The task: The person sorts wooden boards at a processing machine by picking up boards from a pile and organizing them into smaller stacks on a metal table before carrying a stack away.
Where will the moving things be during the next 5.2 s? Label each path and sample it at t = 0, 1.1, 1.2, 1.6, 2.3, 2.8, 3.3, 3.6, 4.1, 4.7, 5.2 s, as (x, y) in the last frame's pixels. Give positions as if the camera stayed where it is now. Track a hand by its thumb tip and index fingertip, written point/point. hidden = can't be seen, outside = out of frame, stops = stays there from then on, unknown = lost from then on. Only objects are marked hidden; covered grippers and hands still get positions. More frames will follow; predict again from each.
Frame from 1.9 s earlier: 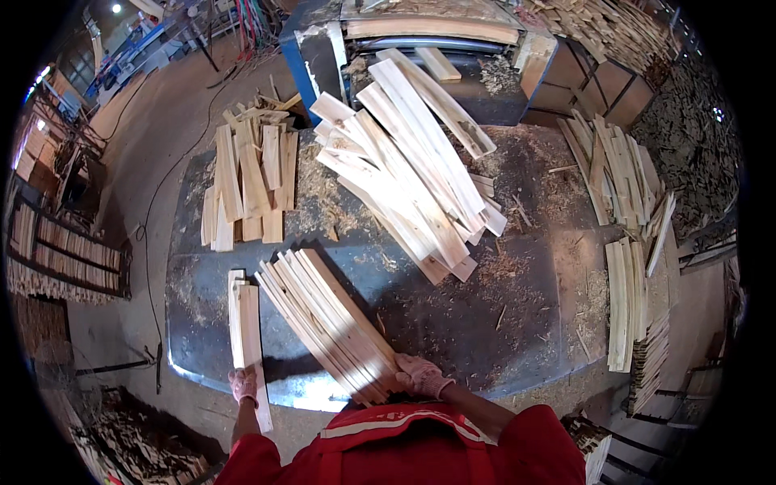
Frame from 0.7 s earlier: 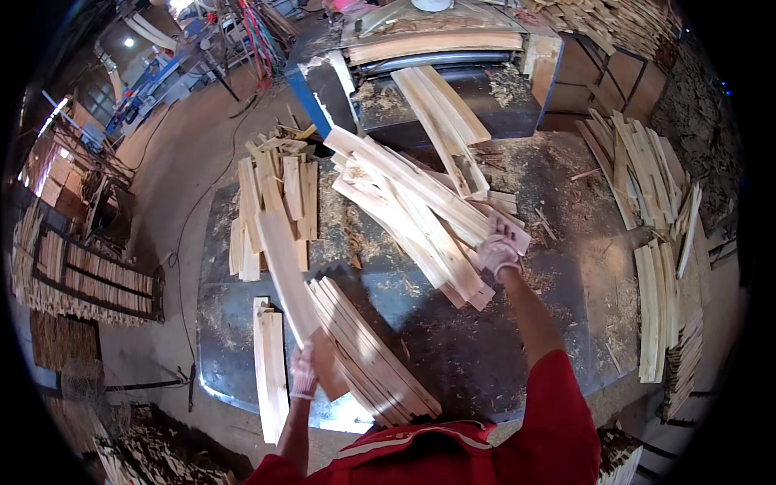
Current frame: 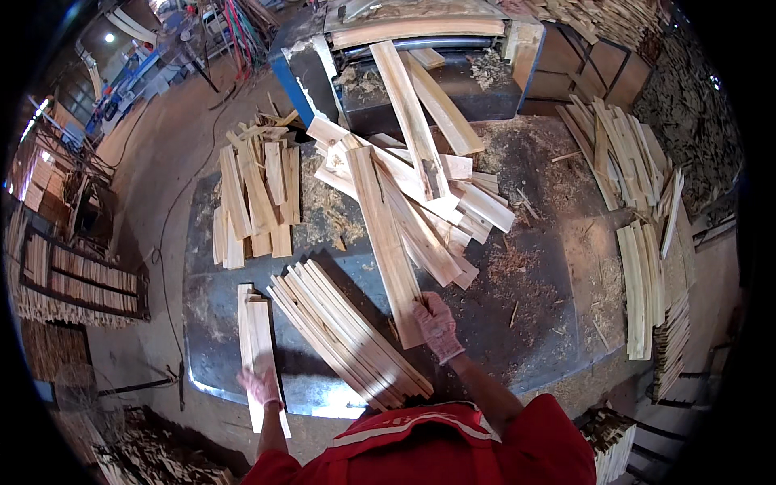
tan wooden board: (386, 245) (326, 284) (328, 288) (331, 295) (239, 197) (239, 197) hidden hidden hidden hidden hidden
board with split end: hidden (424, 229) (428, 267) (413, 269) (372, 255) (339, 275) (239, 199) stops
light brown board: hidden (357, 242) (357, 242) (357, 242) (357, 242) (357, 242) (365, 244) (350, 256) (331, 276) (346, 289) (399, 300)
knotty pale board: hidden (378, 199) (378, 199) (378, 199) (378, 199) (378, 199) (378, 199) (378, 199) (391, 225) (397, 302) (561, 288)
left hand: (269, 369)/(247, 366) (341, 297)/(357, 287) (343, 302)/(357, 293) (343, 313)/(358, 306) (269, 234)/(242, 203) (300, 315)/(292, 291) (352, 261)/(315, 243) (381, 285)/(378, 279) (331, 295)/(356, 287) (339, 322)/(372, 323) (473, 332)/(470, 316)
right hand: (414, 304)/(416, 300) (461, 297)/(462, 299) (465, 332)/(468, 334) (466, 325)/(466, 325) (447, 295)/(440, 296) (430, 281)/(433, 271) (405, 302)/(416, 275) (387, 299)/(392, 287) (422, 297)/(425, 267) (425, 353)/(425, 337) (548, 301)/(552, 292)

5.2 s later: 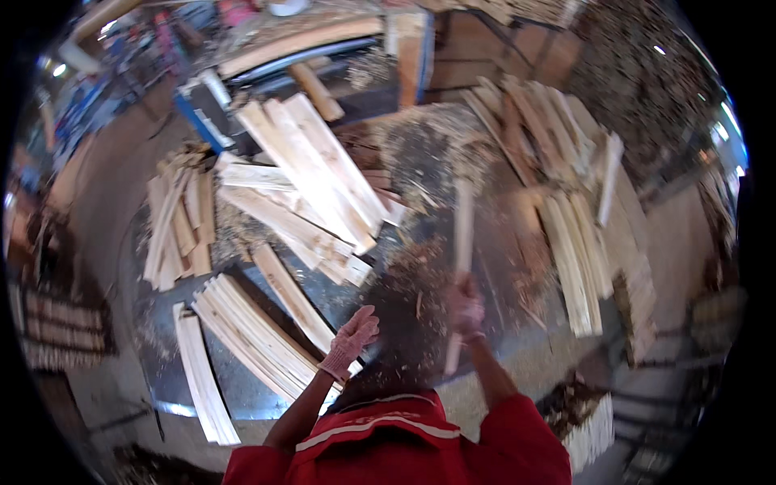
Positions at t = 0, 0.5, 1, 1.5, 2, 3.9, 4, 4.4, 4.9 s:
knotty pale board: (461, 273) (557, 248) hidden hidden hidden hidden hidden hidden hidden
bunch of pale boards: (315, 172) (309, 191) (308, 189) (308, 232) (306, 295) (240, 329) (238, 332) (215, 359) (230, 353)
bark-edged board: (315, 91) (315, 91) (315, 91) (347, 187) (397, 278) (378, 250) (372, 254) (289, 303) (277, 277)
left hand: (371, 327)/(370, 311) (322, 221)/(287, 228) (342, 215)/(336, 217) (324, 263)/(327, 244) (335, 325)/(325, 310) (245, 343)/(265, 323) (242, 346)/(262, 326) (224, 369)/(234, 363) (252, 365)/(234, 357)
right hand: (454, 287)/(459, 278) (555, 271)/(563, 254) (347, 164)/(359, 142) (408, 269)/(410, 230) (349, 352)/(353, 312) (411, 322)/(426, 292) (402, 329)/(418, 301) (330, 314)/(331, 299) (315, 286)/(312, 261)

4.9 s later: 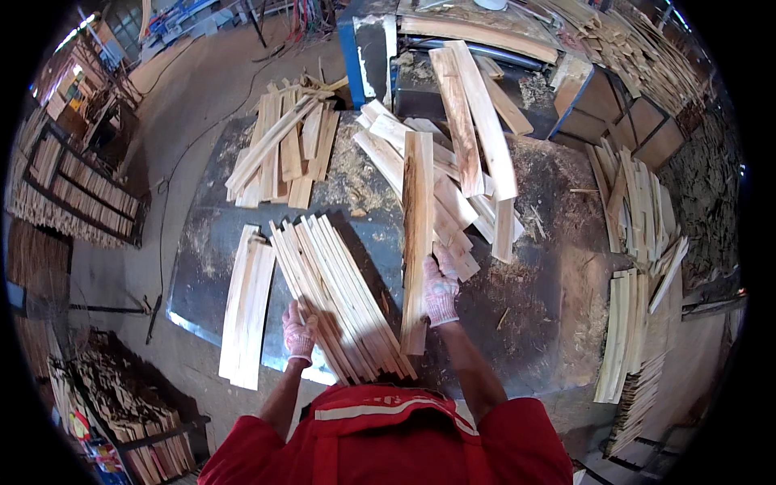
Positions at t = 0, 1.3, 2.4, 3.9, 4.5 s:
bark-edged board: (417, 242) (365, 195) (392, 261) (484, 232) (456, 234)
smooth tan board: (503, 103) (460, 125) (448, 267) (460, 298) (465, 239)
left hand: (314, 316)/(297, 301) (362, 243)/(377, 238) (377, 263)/(392, 260) (376, 287)/(382, 294) (451, 335)/(454, 324)
right hand: (432, 265)/(440, 240) (467, 192)/(468, 187) (428, 345)/(421, 335) (486, 328)/(478, 310) (454, 351)/(443, 347)

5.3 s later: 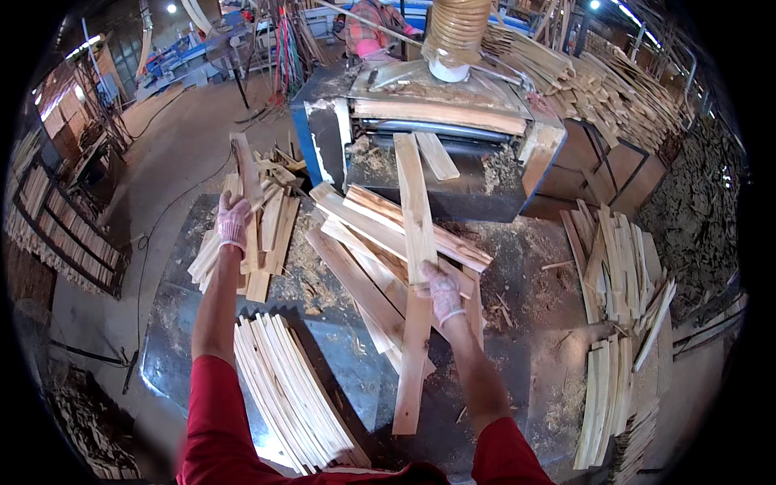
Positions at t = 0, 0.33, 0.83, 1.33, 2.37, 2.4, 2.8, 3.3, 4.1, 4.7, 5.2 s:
bark-edged board: (247, 194) (252, 227) (252, 227) (252, 227) hidden hidden hidden hidden hidden hidden hidden
smooth tan board: (413, 358) (413, 358) (413, 358) (413, 358) (413, 358) (413, 358) (425, 337) (408, 375) (294, 351) (246, 399) (255, 395)
pale board with knot: (415, 206) (395, 296) (362, 318) (359, 321) (223, 393) (221, 394) (222, 383) (258, 409) hidden hidden hidden
yellowish board: (436, 155) (436, 155) (436, 155) (419, 195) (317, 405) (317, 403) (330, 405) (330, 405) (330, 405) (330, 405) (325, 402)
whitish board: hidden hidden hidden hidden hidden hidden hidden (344, 307) (356, 294) (348, 366) (337, 393)
left hand: (242, 199)/(234, 190) (374, 346)/(377, 336) (358, 366)/(367, 364) (344, 351)/(375, 352) (261, 441)/(234, 424) (257, 442)/(229, 426) (261, 430)/(234, 413) (277, 423)/(260, 411) (303, 368)/(321, 360) (255, 412)/(255, 405) (269, 413)/(264, 402)
right hand: (425, 266)/(426, 263) (392, 374)/(386, 365) (439, 240)/(457, 222) (435, 242)/(452, 218) (369, 443)/(371, 422) (368, 442)/(370, 421) (400, 400)/(431, 382) (423, 420)/(391, 399) (406, 355)/(426, 327) (393, 413)/(396, 412) (376, 442)/(376, 437)

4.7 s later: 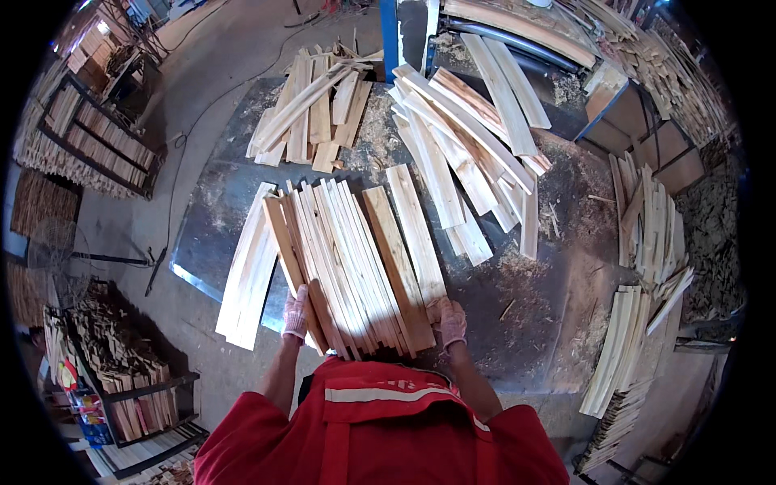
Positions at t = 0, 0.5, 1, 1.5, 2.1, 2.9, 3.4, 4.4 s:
smooth tan board: (295, 273) (304, 270) (325, 268) hidden hidden hidden hidden hidden
yellowish board: (398, 267) (384, 275) hidden hidden hidden hidden hidden hidden
whitish board: (416, 236) (393, 271) (448, 277) (448, 277) (448, 277) (409, 282) (410, 281) hidden
pair of pale boards: (508, 90) (508, 90) (508, 90) (512, 93) (465, 132) (271, 270) (270, 258) (268, 262)
pale wooden plank: hidden hidden hidden hidden hidden (435, 174) (429, 166) (398, 155)
left hand: (302, 287)/(302, 281) (316, 290)/(311, 279) (328, 281)/(323, 282) (327, 257)/(306, 248) (440, 223)/(420, 200) (264, 294)/(255, 286) (276, 261)/(258, 239) (388, 194)/(403, 196)
right hand: (443, 301)/(444, 303) (414, 337)/(415, 331) (456, 303)/(455, 298) (530, 151)/(544, 144) (441, 222)/(471, 199) (422, 337)/(427, 333) (433, 220)/(450, 194) (493, 180)/(500, 166)

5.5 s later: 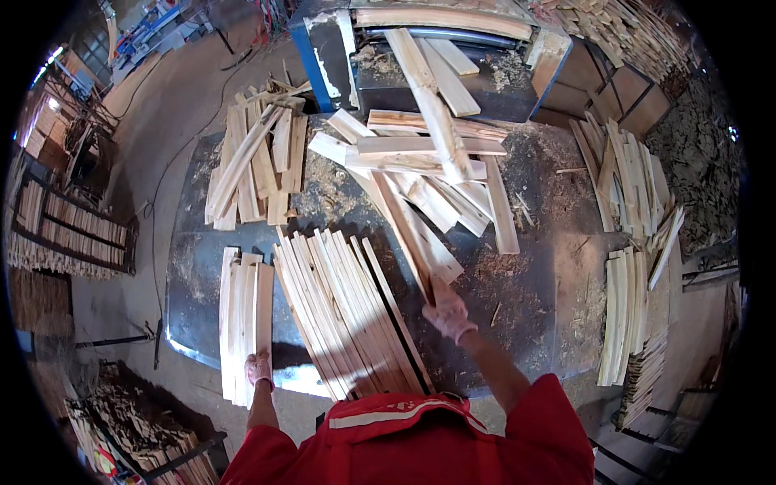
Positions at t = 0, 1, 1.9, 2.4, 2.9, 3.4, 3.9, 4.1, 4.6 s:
pale wooden plank: (263, 325) (246, 334) stops
brown-streaked board: (406, 236) (392, 175) (244, 147) hidden hidden hidden hidden hidden hidden
board with dark knot: (429, 105) (429, 105) (422, 134) (277, 157) (257, 159) stops
long cream board: (449, 79) (449, 79) (394, 118) (397, 132) (412, 163) (358, 177) (354, 182) (362, 204) (381, 243)
long pale board: (455, 57) (455, 57) (455, 57) (455, 57) (455, 57) (455, 57) (447, 72) (432, 102) (393, 227)
left hand: (266, 352)/(263, 359) (387, 223)/(370, 203) (366, 213)/(370, 206) (294, 204)/(281, 184) (404, 233)/(395, 215) (350, 237)/(371, 230) (333, 227)/(369, 213) (364, 257)/(383, 242) (387, 274)/(399, 269)
right hand: (425, 306)/(434, 278) (418, 268)/(440, 231) (423, 211)/(445, 185) (413, 218)/(442, 185) (426, 236)/(410, 228) (467, 124)/(486, 102) (464, 140)/(482, 113) (434, 193)/(459, 159) (464, 240)/(480, 222)

